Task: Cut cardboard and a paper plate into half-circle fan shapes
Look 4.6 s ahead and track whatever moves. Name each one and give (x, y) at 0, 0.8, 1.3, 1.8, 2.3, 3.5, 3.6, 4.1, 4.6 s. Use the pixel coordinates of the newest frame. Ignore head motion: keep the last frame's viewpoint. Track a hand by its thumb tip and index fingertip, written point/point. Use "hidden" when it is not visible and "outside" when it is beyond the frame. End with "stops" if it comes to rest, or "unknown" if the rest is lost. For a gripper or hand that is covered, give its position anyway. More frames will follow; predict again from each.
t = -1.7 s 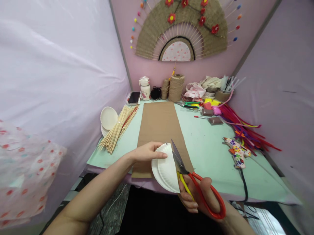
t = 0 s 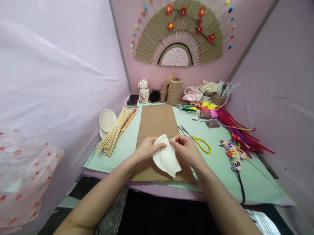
white half-circle paper plate: (164, 156) (167, 146) (163, 162) (169, 160) (167, 160) (164, 145) (163, 146) (170, 140) (196, 120)
narrow white paper plate offcut: (176, 159) (203, 130) stops
brown cardboard sheet: (159, 133) (159, 133) (158, 137) (159, 137) (160, 137) (164, 115) (163, 115) (163, 115) (166, 119)
left hand: (167, 144)/(165, 147) (153, 147)/(156, 142) (140, 155)/(136, 144) (144, 150)/(137, 139) (145, 152)/(140, 139) (150, 142)/(149, 130) (150, 151)/(150, 136) (149, 157)/(147, 139) (153, 129)/(150, 125)
right hand: (172, 139)/(173, 141) (180, 148)/(177, 146) (180, 171)/(173, 166) (185, 168)/(180, 162) (183, 168)/(180, 163) (177, 148)/(175, 146) (177, 149)/(174, 146) (184, 141)/(183, 138) (204, 127)/(207, 126)

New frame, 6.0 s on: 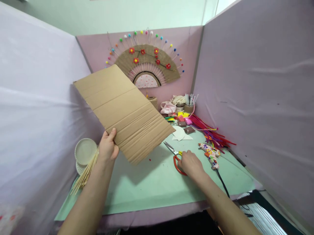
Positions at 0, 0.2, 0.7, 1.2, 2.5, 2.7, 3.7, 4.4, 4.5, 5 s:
scissors with red and yellow handles: (177, 156) (176, 159) (183, 150) (187, 143) (197, 155) (197, 156) (193, 156) (193, 156) (194, 156) (198, 154)
brown cardboard sheet: (123, 108) (120, 103) (120, 87) (112, 108) (132, 109) (131, 110) (131, 114) (132, 114) (129, 113) (129, 115)
left hand: (116, 127)/(115, 126) (119, 122)/(116, 120) (130, 113)/(125, 111) (152, 137)/(150, 131) (153, 127)/(154, 124) (153, 128)/(154, 124) (152, 131)/(152, 126) (153, 132)/(154, 128) stops
right hand: (184, 159)/(183, 158) (184, 161)/(181, 158) (171, 151)/(174, 151) (175, 142)/(180, 146) (186, 156)/(176, 161) (185, 157)/(176, 162) (181, 158)/(179, 168) (181, 157)/(177, 166) (182, 156)/(177, 165) (185, 155)/(181, 166)

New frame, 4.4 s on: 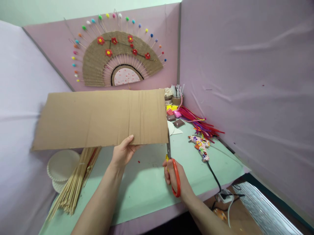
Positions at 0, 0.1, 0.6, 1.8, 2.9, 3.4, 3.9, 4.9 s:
scissors with red and yellow handles: (171, 163) (172, 163) (172, 163) (175, 163) (177, 166) (178, 165) (178, 166) (179, 168)
brown cardboard sheet: (104, 118) (100, 118) (100, 121) (97, 123) (98, 130) (98, 130) (97, 132) (97, 137)
left hand: (134, 135)/(135, 130) (134, 136)/(135, 131) (135, 137)/(134, 129) (136, 145)/(135, 136) (138, 147)/(139, 144) (139, 150)/(137, 142) (138, 151)/(137, 142) (137, 157)/(136, 148)
right hand: (166, 159)/(164, 167) (167, 158)/(164, 166) (169, 156)/(168, 168) (172, 155)/(166, 166) (174, 158)/(169, 171) (177, 156)/(168, 169) (177, 159)/(168, 170) (178, 160)/(169, 175)

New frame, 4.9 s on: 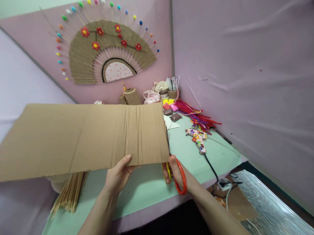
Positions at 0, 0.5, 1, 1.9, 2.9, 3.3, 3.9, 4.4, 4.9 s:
scissors with red and yellow handles: (174, 163) (174, 163) (176, 163) (175, 163) (177, 162) (181, 161) (182, 159) stops
brown cardboard sheet: (87, 138) (91, 140) (91, 141) (91, 144) (89, 151) (91, 151) (95, 152) stops
left hand: (131, 155)/(131, 146) (133, 157)/(132, 147) (133, 160)/(133, 151) (132, 165)/(133, 158) (134, 174)/(137, 170) (135, 173)/(137, 166) (138, 176)/(139, 167) (137, 177)/(140, 174) (138, 179)/(141, 175)
right hand: (172, 155)/(165, 170) (173, 153)/(168, 174) (174, 153)/(166, 175) (172, 152)/(160, 171) (172, 152)/(158, 163) (175, 154)/(160, 158) (178, 148)/(162, 153) (176, 149)/(162, 153) (178, 147)/(162, 149)

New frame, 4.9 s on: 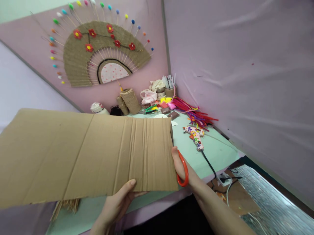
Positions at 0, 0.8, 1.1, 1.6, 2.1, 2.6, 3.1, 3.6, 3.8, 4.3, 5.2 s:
scissors with red and yellow handles: (179, 156) (178, 155) (179, 155) (179, 154) (179, 153) (177, 152) (174, 145) (178, 139) (173, 141) (175, 142) (159, 134)
brown cardboard sheet: (90, 155) (90, 159) (88, 159) (91, 158) (90, 161) (85, 167) (81, 158) (111, 148) (111, 140) (112, 133) (109, 136)
left hand: (136, 178)/(139, 174) (135, 183)/(139, 177) (135, 187)/(140, 181) (136, 186)/(140, 184) (135, 189)/(143, 186) (132, 194)/(140, 192) (123, 189)/(129, 190) (102, 172)/(109, 158) (98, 158)/(99, 147) (100, 155)/(99, 143) (95, 159)/(95, 147)
right hand: (174, 145)/(159, 148) (173, 145)/(159, 149) (174, 144)/(158, 149) (174, 144)/(160, 153) (175, 145)/(161, 154) (172, 143)/(159, 152) (174, 137)/(170, 152) (163, 149)/(171, 145) (159, 151)/(167, 147) (178, 147)/(181, 146) (163, 128)/(164, 125)

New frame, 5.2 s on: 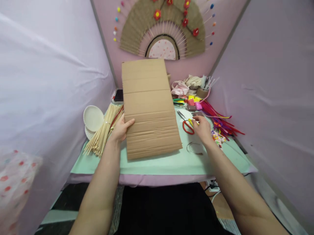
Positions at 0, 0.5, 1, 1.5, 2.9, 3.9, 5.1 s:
white half-circle paper plate: (185, 114) (184, 112) (194, 110) (210, 107) (160, 140) (165, 140) (163, 141)
brown cardboard sheet: (149, 106) (148, 110) (146, 109) (148, 112) (160, 107) stops
left hand: (136, 119)/(133, 109) (134, 119)/(132, 109) (132, 118)/(130, 109) (135, 120)/(132, 111) (150, 119)/(144, 114) (162, 148)/(164, 136) (144, 147)/(155, 144)
right hand: (193, 120)/(192, 118) (187, 108)/(190, 106) unknown

